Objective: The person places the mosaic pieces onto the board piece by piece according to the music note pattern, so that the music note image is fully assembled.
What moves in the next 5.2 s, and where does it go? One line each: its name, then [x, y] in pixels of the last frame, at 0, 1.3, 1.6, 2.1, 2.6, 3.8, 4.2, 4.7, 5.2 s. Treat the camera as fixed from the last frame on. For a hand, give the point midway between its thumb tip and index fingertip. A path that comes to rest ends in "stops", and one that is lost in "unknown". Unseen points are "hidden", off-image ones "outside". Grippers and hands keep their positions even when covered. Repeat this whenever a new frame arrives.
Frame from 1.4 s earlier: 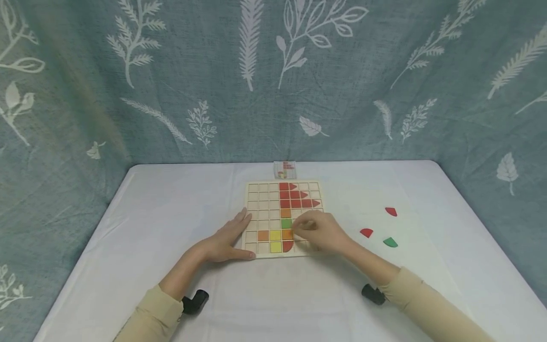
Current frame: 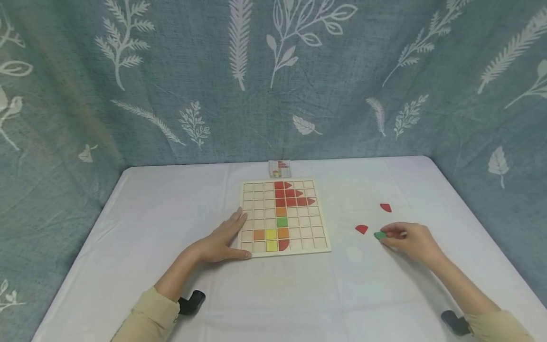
green quarter-circle mosaic piece: [380, 236] [267, 244] [260, 245] stops
red quarter-circle mosaic piece: [362, 229] [362, 229] [362, 229] [362, 229] [362, 229] [359, 229] [355, 227] [310, 223] [277, 223]
right hand: [367, 233] [258, 244] [250, 245] [251, 244] [275, 234] [349, 230] [341, 228] [296, 224] [265, 224]

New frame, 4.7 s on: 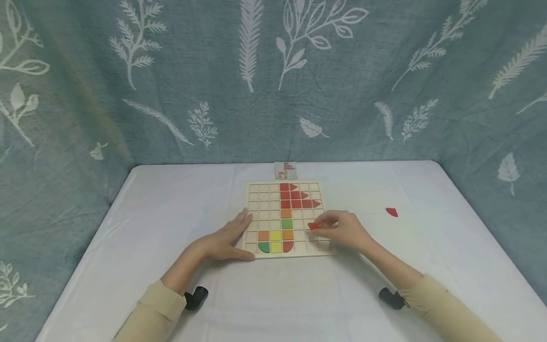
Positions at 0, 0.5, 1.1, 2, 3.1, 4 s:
red quarter-circle mosaic piece: [315, 226] [281, 226] [274, 225] stops
red quarter-circle mosaic piece: [391, 212] [391, 212] [391, 212] [392, 211] [383, 216] [299, 221]
right hand: [301, 227] [269, 226] [266, 225] [377, 208] [372, 213] [289, 221]

